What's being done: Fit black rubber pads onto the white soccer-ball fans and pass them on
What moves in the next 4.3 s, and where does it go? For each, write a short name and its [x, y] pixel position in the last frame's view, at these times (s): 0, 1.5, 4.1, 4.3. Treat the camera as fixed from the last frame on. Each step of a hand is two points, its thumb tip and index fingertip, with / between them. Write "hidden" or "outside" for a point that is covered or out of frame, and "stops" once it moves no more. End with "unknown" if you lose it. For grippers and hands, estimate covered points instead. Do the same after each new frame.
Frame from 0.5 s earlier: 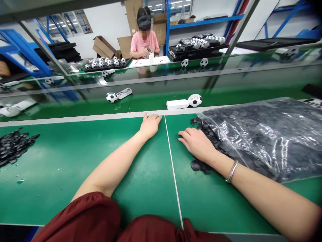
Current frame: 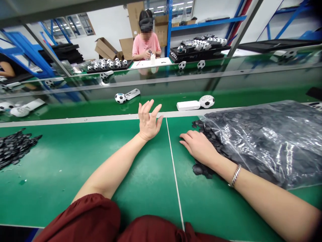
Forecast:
left hand: [162, 116]/[160, 106] [163, 125]/[162, 125] [162, 123]/[165, 124] [163, 124]/[165, 122]
right hand: [181, 142]/[181, 138] [181, 142]/[180, 140] [175, 144]/[174, 142] [179, 143]/[174, 143]

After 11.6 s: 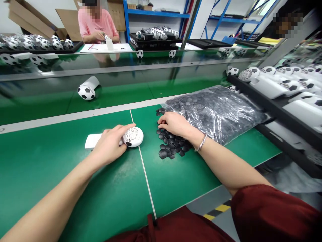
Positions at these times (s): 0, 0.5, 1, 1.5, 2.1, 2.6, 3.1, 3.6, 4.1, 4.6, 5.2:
white soccer-ball fan: [125, 138] [127, 138] [128, 139] [128, 139] [128, 139] [131, 139] [132, 138] [131, 138] [130, 136] [132, 135] [133, 136]
black rubber pad: [159, 125] [145, 136] [141, 143] [140, 144] [140, 146] [135, 150] [134, 149] [130, 151] hidden hidden hidden
black rubber pad: hidden hidden hidden hidden [156, 125] [150, 136] [146, 134] [142, 145] [140, 146] [141, 145] [139, 150]
left hand: [122, 142]/[135, 125] [122, 142]/[137, 125] [144, 148]/[138, 130] [144, 148]/[139, 129] [142, 150]/[138, 131] [141, 153]/[142, 134] [143, 153]/[142, 132] [139, 155]/[143, 135] [144, 149]/[143, 136] [142, 149]/[143, 138] [143, 159]/[140, 136]
right hand: [159, 126]/[160, 126] [147, 136]/[146, 136] [141, 145]/[139, 139] [141, 145]/[139, 138] [155, 127]/[157, 128] [153, 136]/[154, 135] [150, 134]/[150, 135] [145, 144]/[143, 144] [141, 147]/[143, 145] [138, 146]/[144, 140] [163, 124]/[161, 123]

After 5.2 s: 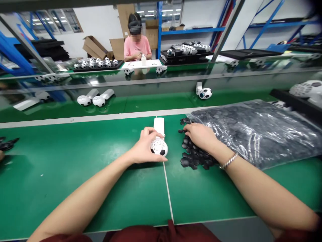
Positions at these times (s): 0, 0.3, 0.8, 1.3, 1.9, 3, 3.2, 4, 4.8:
white soccer-ball fan: [159, 138] [161, 138] [162, 138] [164, 137] [158, 133] [158, 140] [159, 141] [125, 96] [150, 97]
white soccer-ball fan: [88, 97] [88, 97] [88, 97] [88, 97] [88, 97] [88, 97] [88, 97] [88, 97] [142, 95]
white soccer-ball fan: [103, 98] [103, 98] [103, 98] [103, 98] [103, 98] [103, 98] [103, 98] [103, 98] [161, 89]
black rubber pad: [163, 152] [155, 149] [152, 147] [152, 147] [146, 139] hidden hidden hidden hidden
left hand: [165, 162]/[165, 140] [157, 155]/[165, 138] [159, 152]/[162, 137] [160, 154]/[163, 136] [155, 143]/[155, 129] [163, 149]/[163, 136] [162, 149]/[163, 137] [124, 101]/[120, 95] [153, 110]/[156, 103]
right hand: [187, 133]/[185, 131] [189, 135]/[186, 133] [185, 139]/[184, 139] [181, 138]/[177, 138] [177, 140]/[176, 138] [163, 147]/[162, 144] [162, 146]/[164, 142] [172, 115]/[171, 104] [163, 99]/[163, 91]

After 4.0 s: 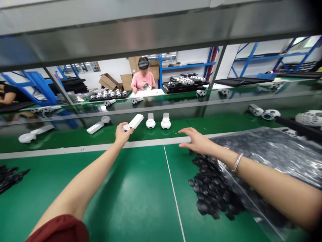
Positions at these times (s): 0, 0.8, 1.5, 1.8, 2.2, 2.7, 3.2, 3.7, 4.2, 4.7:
white soccer-ball fan: [133, 124] [156, 124] stops
white soccer-ball fan: [150, 121] [153, 128] [81, 170] [84, 169] stops
white soccer-ball fan: [166, 121] [170, 120] [100, 171] stops
white soccer-ball fan: [99, 124] [99, 124] [99, 124] [99, 124] [130, 117] [162, 154] [173, 202] [170, 193] [166, 190] [160, 189]
black rubber pad: hidden hidden hidden hidden hidden hidden [181, 181] [187, 177] [179, 184] [170, 182]
left hand: [133, 130]/[129, 124] [160, 139]/[163, 132] [79, 175]/[83, 161] [109, 135]/[104, 129] [127, 123]/[125, 122] [138, 162]/[138, 152] [167, 195]/[167, 168] [169, 190]/[167, 165] [167, 188]/[164, 164] [166, 186]/[162, 164]
right hand: [180, 144]/[178, 133] [169, 127]/[169, 119] [106, 205]/[100, 177] [201, 200]/[184, 179] [205, 187]/[197, 186] [198, 176]/[193, 174] [183, 182]/[183, 180] [187, 177]/[185, 177] [183, 184]/[180, 182] [173, 181]/[167, 182]

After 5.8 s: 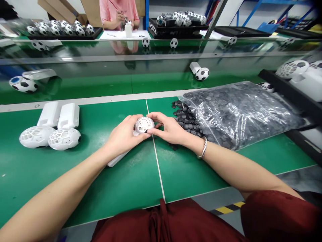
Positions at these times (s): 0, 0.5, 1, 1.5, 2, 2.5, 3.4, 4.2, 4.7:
white soccer-ball fan: [138, 130] [138, 130] [135, 128] [138, 126] [138, 125] [138, 125] [140, 126] [141, 125] [144, 125]
black rubber pad: [147, 131] [147, 131] [142, 133] [137, 132] [138, 131] [138, 131] [137, 134] [135, 134] hidden
black rubber pad: hidden hidden [158, 131] [154, 125] [155, 127] [152, 129] [149, 134] [146, 135] [138, 138]
left hand: [150, 134]/[145, 119] [150, 134]/[144, 119] [137, 133]/[142, 116] [132, 128]/[147, 117] [132, 128]/[148, 116] [132, 129]/[148, 118] [152, 136]/[150, 119] [149, 139]/[150, 120] [146, 142]/[155, 125]
right hand: [148, 132]/[147, 119] [148, 133]/[146, 120] [158, 132]/[159, 128] [158, 128]/[153, 126] [155, 129]/[154, 124] [155, 129]/[152, 129] [149, 133]/[147, 122] [168, 128]/[167, 127] [160, 131]/[156, 131]

